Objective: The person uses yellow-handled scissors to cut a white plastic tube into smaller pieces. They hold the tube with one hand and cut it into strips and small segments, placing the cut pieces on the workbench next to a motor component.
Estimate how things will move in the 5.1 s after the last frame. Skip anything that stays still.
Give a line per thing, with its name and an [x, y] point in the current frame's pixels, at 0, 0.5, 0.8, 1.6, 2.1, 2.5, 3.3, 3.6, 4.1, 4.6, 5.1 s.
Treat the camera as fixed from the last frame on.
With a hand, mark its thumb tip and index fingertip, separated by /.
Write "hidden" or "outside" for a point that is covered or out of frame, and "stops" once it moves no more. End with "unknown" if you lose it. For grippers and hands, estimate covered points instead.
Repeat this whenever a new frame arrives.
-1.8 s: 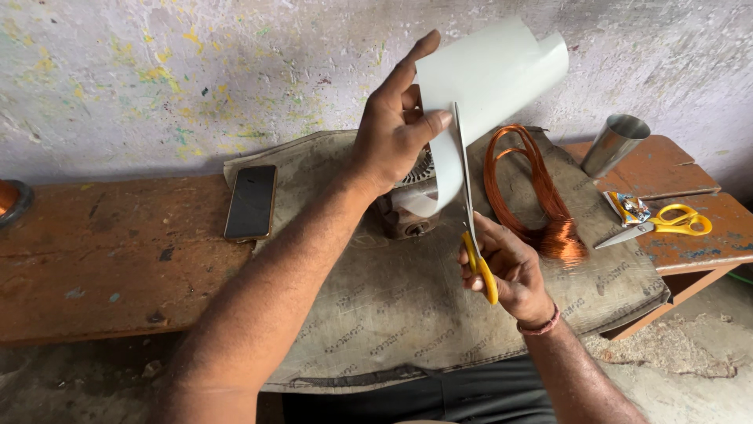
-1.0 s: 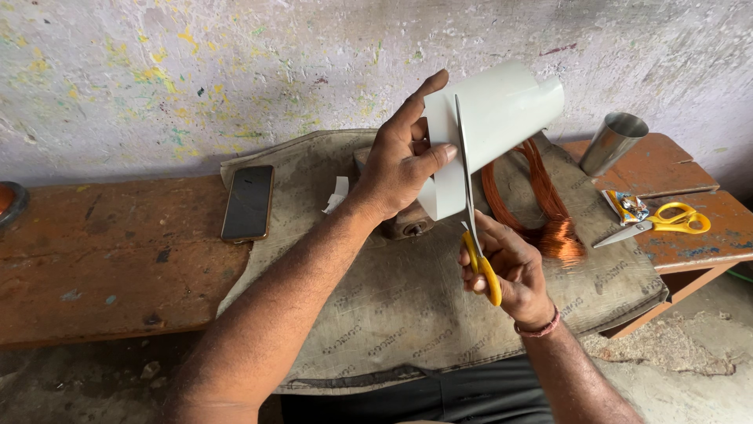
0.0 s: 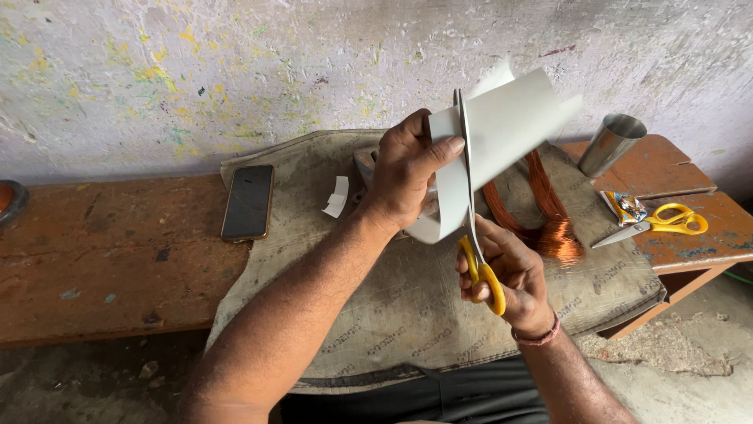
large yellow-handled scissors: [472, 224] [476, 226] [473, 230] [490, 218] [578, 149] [618, 126] [474, 186] [471, 180] [471, 176] [478, 176] [481, 176]
rolled white plastic sheet: [508, 124] [536, 141] [439, 65] [375, 56] [459, 160] [485, 168] [478, 34] [505, 61] [506, 83] [531, 83] [518, 86]
curled white plastic strip: hidden hidden [384, 88] [333, 136] [313, 154] stops
left hand: [457, 143]/[455, 138] [463, 144]/[451, 141] [390, 59]/[374, 69] [355, 83]/[343, 49] [416, 125]/[405, 87] [430, 193]/[424, 179] [456, 48]/[455, 18] [465, 77]/[467, 53] [463, 96]/[458, 86] [474, 102]/[473, 88] [472, 103]/[475, 64]
right hand: [478, 289]/[472, 218] [488, 292]/[479, 223] [488, 295]/[478, 229] [473, 270]/[481, 204] [503, 188]/[565, 147] [545, 142]/[617, 112] [468, 235]/[459, 179] [458, 222]/[462, 171] [455, 220]/[473, 157] [461, 215]/[478, 158] [463, 219]/[482, 160]

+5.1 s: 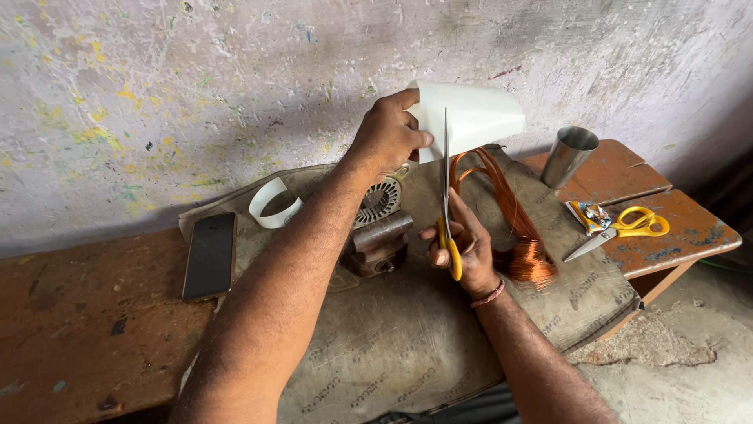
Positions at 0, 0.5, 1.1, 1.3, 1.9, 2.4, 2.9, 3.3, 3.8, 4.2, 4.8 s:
large yellow-handled scissors: [447, 210] [445, 210] [447, 211] [446, 212] [448, 213] [447, 210] [447, 184] [447, 189] [450, 218] [452, 205] [447, 213]
rolled white plastic sheet: [471, 118] [483, 107] [487, 109] [486, 109] [487, 108] [487, 97] [489, 89] [493, 80] [468, 85] [473, 90] [462, 75]
left hand: [427, 138]/[425, 99] [431, 136]/[426, 81] [433, 137]/[427, 83] [433, 137]/[427, 84] [434, 137]/[426, 85] [434, 136]/[427, 84] [435, 136]/[431, 89] [439, 130]/[438, 103] [427, 118]/[416, 58] stops
right hand: [434, 258]/[446, 191] [436, 260]/[447, 191] [439, 262]/[448, 192] [437, 262]/[449, 193] [433, 261]/[451, 194] [429, 256]/[451, 190] [427, 225]/[451, 159] [426, 236]/[452, 168] [441, 269]/[450, 197] [440, 253]/[450, 179] [431, 258]/[449, 187]

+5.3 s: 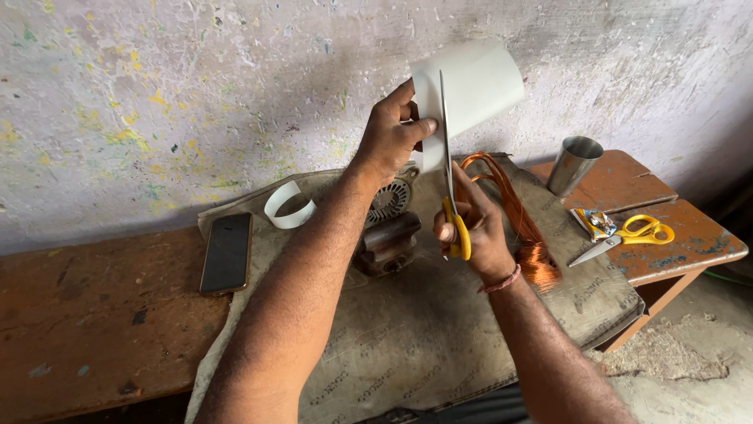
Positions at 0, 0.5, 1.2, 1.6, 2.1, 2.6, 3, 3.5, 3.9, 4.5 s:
large yellow-handled scissors: [449, 188] [448, 190] [446, 187] [445, 187] [446, 201] [443, 229] stops
rolled white plastic sheet: [468, 88] [464, 86] [469, 104] [464, 103] [502, 215] stops
curled white plastic strip: [432, 144] [429, 140] [428, 136] [427, 136] [426, 124] [434, 99] [420, 145] [422, 157] [420, 157] [317, 58]
left hand: [430, 125]/[430, 79] [430, 126]/[427, 77] [428, 120]/[435, 99] [428, 120]/[434, 98] [426, 116]/[433, 96] [435, 114]/[435, 115] [423, 148]/[418, 157] [427, 163]/[420, 170] [426, 163]/[414, 172] [380, 98]/[379, 97]
right hand: [436, 231]/[454, 165] [429, 235]/[452, 168] [430, 228]/[450, 164] [428, 228]/[450, 164] [430, 236]/[451, 181] [426, 278]/[436, 213] [421, 281]/[431, 216] [417, 282]/[433, 221] [416, 279]/[432, 222] [421, 273]/[434, 221]

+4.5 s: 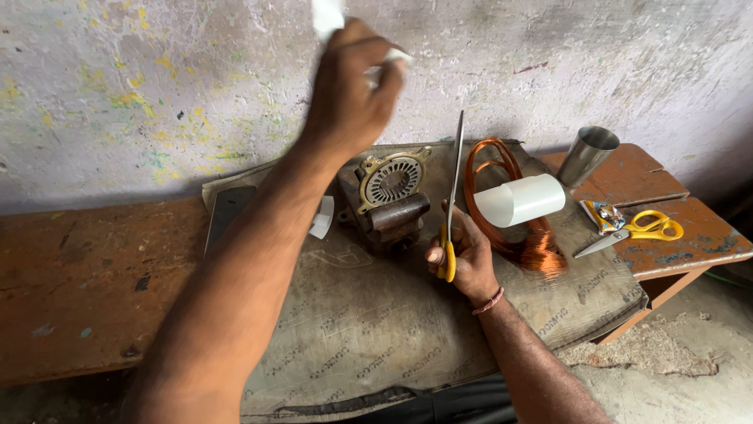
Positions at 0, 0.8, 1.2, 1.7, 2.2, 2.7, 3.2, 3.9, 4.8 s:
large yellow-handled scissors: [449, 212] [409, 241] [426, 223] [449, 223] [454, 224] [452, 225] [452, 226] [456, 232] [471, 260]
curled white plastic strip: [335, 21] [322, 107] [424, 127] [444, 129] [460, 137] [455, 136] [458, 138] [470, 146] [531, 182]
left hand: [399, 69]/[397, 68] [347, 128]/[345, 117] [429, 137]/[431, 120] [449, 144]/[450, 129] [451, 142]/[453, 129] [448, 143]/[448, 131] [447, 143]/[448, 132] [452, 148]/[448, 143] [465, 171]/[460, 169]
right hand: [426, 255]/[443, 203] [402, 304]/[397, 228] [416, 275]/[416, 216] [427, 274]/[440, 219] [429, 273]/[444, 222] [431, 274]/[441, 224] [428, 273]/[440, 226] [435, 284]/[440, 235] [456, 315]/[450, 265]

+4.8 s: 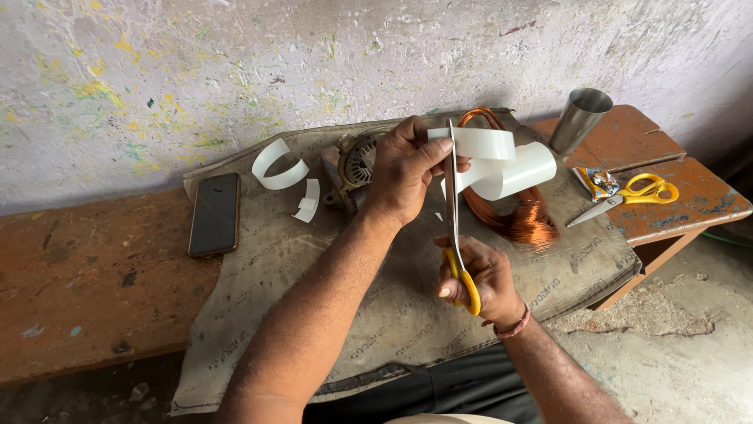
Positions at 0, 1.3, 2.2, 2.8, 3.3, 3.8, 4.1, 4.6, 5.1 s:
large yellow-handled scissors: [454, 236] [416, 196] [419, 216] [414, 193] stops
curled white plastic strip: [482, 146] [293, 227] [256, 234] [256, 234] [256, 234] [256, 234] [256, 234] [280, 238] [409, 200]
metal vise holding motor stator: [358, 171] [358, 171] [367, 181] [340, 178] stops
small white plastic piece: hidden [334, 230] [338, 235] [340, 238] [340, 238] [376, 238] [389, 230] [409, 216] [409, 216]
left hand: [444, 143]/[440, 141] [334, 237]/[331, 222] [384, 211]/[342, 171] [353, 205]/[334, 162] [354, 197]/[307, 148] [351, 201]/[290, 145] [352, 206]/[292, 154] [270, 261]/[274, 247] [403, 217]/[407, 203]
right hand: [442, 292]/[437, 243] [425, 216]/[432, 204] [421, 208]/[418, 199] [358, 215]/[370, 181] [357, 237]/[374, 234] [365, 270]/[373, 248] [404, 235]/[404, 221] [425, 216]/[432, 198] [441, 202]/[452, 191]

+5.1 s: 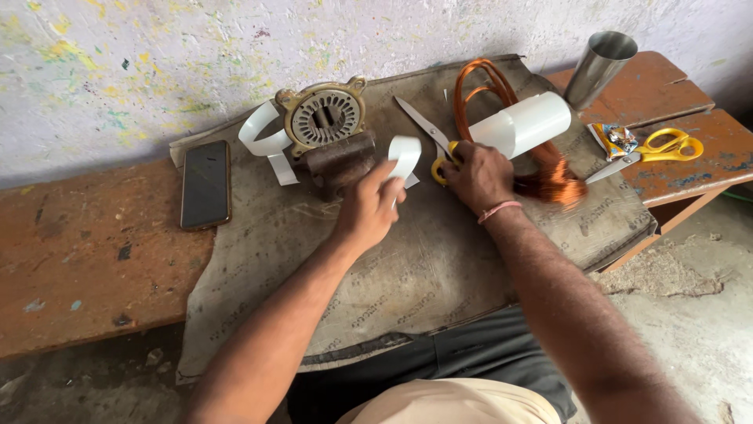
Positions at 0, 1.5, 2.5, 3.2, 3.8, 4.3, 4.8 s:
large yellow-handled scissors: [440, 141] [440, 141] [447, 163] [442, 145] stops
curled white plastic strip: [404, 155] [432, 142] [383, 115] [383, 37] [377, 48] [404, 66] [402, 67]
left hand: [401, 180]/[405, 165] [438, 150]/[434, 147] [420, 146]/[424, 127] [410, 58]/[407, 35] [403, 65]/[398, 48] [421, 77]/[419, 67] [421, 78]/[420, 65]
right hand: [443, 163]/[454, 151] [488, 155]/[489, 152] [460, 163]/[475, 143] [499, 186]/[465, 157] [489, 183]/[463, 161] [462, 191]/[458, 153] [458, 194]/[458, 149]

